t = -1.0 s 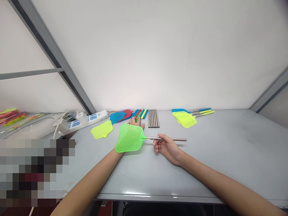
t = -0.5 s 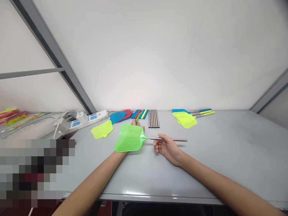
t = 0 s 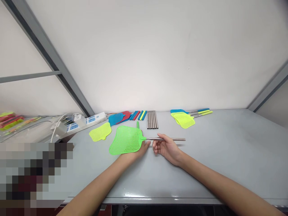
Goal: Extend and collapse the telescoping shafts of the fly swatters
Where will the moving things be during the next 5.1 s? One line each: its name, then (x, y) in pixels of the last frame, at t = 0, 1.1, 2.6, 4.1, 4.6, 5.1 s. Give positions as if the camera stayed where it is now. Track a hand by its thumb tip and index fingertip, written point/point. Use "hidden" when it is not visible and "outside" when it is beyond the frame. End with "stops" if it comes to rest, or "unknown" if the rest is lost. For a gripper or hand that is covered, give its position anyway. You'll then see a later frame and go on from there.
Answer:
green fly swatter with metal shaft: (129, 140) (142, 120) (145, 122) (126, 147) (127, 156) (128, 158)
green handle grip: (138, 127) (160, 143) hidden (176, 140) stops
left hand: (151, 143)/(149, 139) (170, 160)/(172, 146) (169, 156)/(171, 143) (151, 134)/(155, 146) (157, 137)/(159, 148) (157, 137)/(160, 147)
right hand: (160, 134)/(155, 145) (170, 123)/(166, 131) (169, 125)/(166, 131) (159, 134)/(158, 149) (158, 135)/(155, 146) (159, 134)/(157, 145)

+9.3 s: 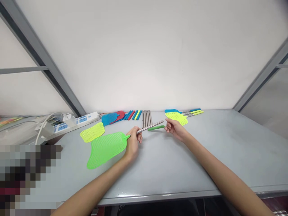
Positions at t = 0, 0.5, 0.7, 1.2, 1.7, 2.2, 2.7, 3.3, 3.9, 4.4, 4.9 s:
green fly swatter with metal shaft: (108, 148) (110, 148) (110, 148) (111, 147) (112, 148) (111, 148) (110, 147) (113, 147) (112, 146) (114, 144) (112, 145)
green handle grip: (156, 128) (154, 135) (152, 137) (157, 134) (162, 124) (167, 123) (167, 123) (164, 123) (164, 125) (169, 128) (165, 131)
left hand: (138, 127)/(140, 135) (134, 129)/(137, 133) (135, 129)/(137, 133) (135, 129)/(138, 133) (137, 131)/(139, 135) (138, 131)/(139, 135) (138, 131)/(139, 136) (140, 131)/(141, 136) (139, 132)/(140, 136) (142, 132)/(143, 139) (145, 131)/(146, 138)
right hand: (166, 119)/(171, 126) (161, 127)/(158, 130) (159, 131)/(156, 134) (161, 126)/(159, 130) (168, 120)/(166, 122) (171, 121)/(169, 122) (171, 121)/(169, 121) (169, 120)/(167, 121) (177, 116)/(176, 116) (177, 112)/(170, 113) (172, 114)/(163, 116)

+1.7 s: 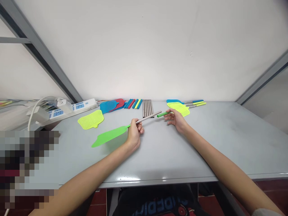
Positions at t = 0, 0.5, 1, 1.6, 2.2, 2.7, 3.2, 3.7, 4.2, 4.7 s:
green handle grip: (163, 114) (168, 113) (168, 113) (166, 113) (165, 115) (171, 118) (167, 121) (167, 122) (169, 124) (170, 126)
left hand: (138, 119)/(139, 123) (138, 120)/(139, 124) (138, 120)/(139, 125) (141, 120)/(142, 125) (140, 120)/(141, 125) (143, 121)/(144, 128) (146, 120)/(147, 127) (145, 120)/(146, 128) (147, 121)/(148, 130) (153, 124)/(153, 134)
right hand: (170, 110)/(167, 112) (173, 111)/(171, 112) (173, 111)/(171, 111) (171, 110)/(169, 111) (179, 106)/(179, 106) (180, 101)/(173, 103) (175, 103)/(166, 106) (184, 99)/(173, 101) (173, 105)/(164, 108) (175, 105)/(165, 107)

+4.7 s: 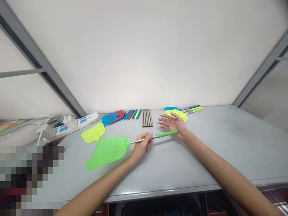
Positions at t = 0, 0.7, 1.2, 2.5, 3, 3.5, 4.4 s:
green fly swatter with metal shaft: (110, 151) (110, 158) (110, 153) (113, 117) (114, 119) (116, 116) (117, 114)
green handle grip: (167, 134) (166, 138) (165, 139) (154, 135) (149, 143) (148, 147) (148, 147)
left hand: (151, 133)/(152, 143) (155, 138)/(151, 151) (156, 138)/(150, 151) (142, 124)/(142, 132) (126, 124)/(128, 124) (125, 123)/(126, 127) (130, 122)/(127, 129)
right hand: (171, 113)/(162, 116) (171, 115)/(160, 120) (169, 117)/(159, 123) (155, 134)/(154, 140) (147, 139)/(145, 145) (146, 143)/(144, 149) (148, 146)/(146, 151)

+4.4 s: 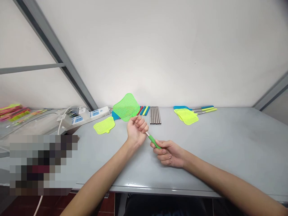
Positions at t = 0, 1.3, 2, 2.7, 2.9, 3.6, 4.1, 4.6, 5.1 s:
green fly swatter with metal shaft: (127, 108) (128, 110) (126, 114) (127, 114) (127, 115) (127, 116) (128, 116) (128, 116) (129, 113)
green handle grip: (156, 143) (160, 143) (160, 150) (159, 153) (159, 153) (159, 153) (158, 153) (159, 153) (159, 150)
left hand: (139, 117)/(136, 124) (145, 114)/(139, 122) (138, 114)/(134, 124) (143, 119)/(139, 129) (143, 120)/(139, 129) (144, 121)/(139, 130) (144, 121)/(140, 129) (145, 121)/(142, 128) (142, 119)/(143, 124)
right hand: (156, 142)/(154, 147) (157, 137)/(161, 143) (155, 142)/(153, 152) (154, 146)/(161, 155) (154, 145)/(160, 155) unknown

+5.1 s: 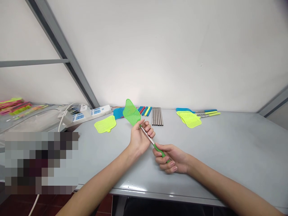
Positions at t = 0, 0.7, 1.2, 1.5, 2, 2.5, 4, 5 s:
green fly swatter with metal shaft: (132, 113) (139, 106) (147, 102) (147, 100) (149, 99) (149, 100) (137, 107) (138, 115)
green handle grip: (162, 154) (165, 146) (168, 141) (168, 140) (169, 139) (169, 141) (169, 143) (166, 148)
left hand: (145, 120)/(146, 125) (149, 121)/(155, 119) (151, 122)/(155, 120) (149, 122)/(154, 121) (153, 125)/(152, 123) (154, 127)/(152, 127) (155, 121)/(157, 120) (153, 126)/(154, 130)
right hand: (157, 145)/(162, 155) (161, 137)/(167, 148) (164, 134)/(170, 143) (164, 133)/(170, 143) (165, 131)/(170, 141) (164, 132)/(170, 142) (163, 136)/(156, 144) (160, 138)/(164, 148)

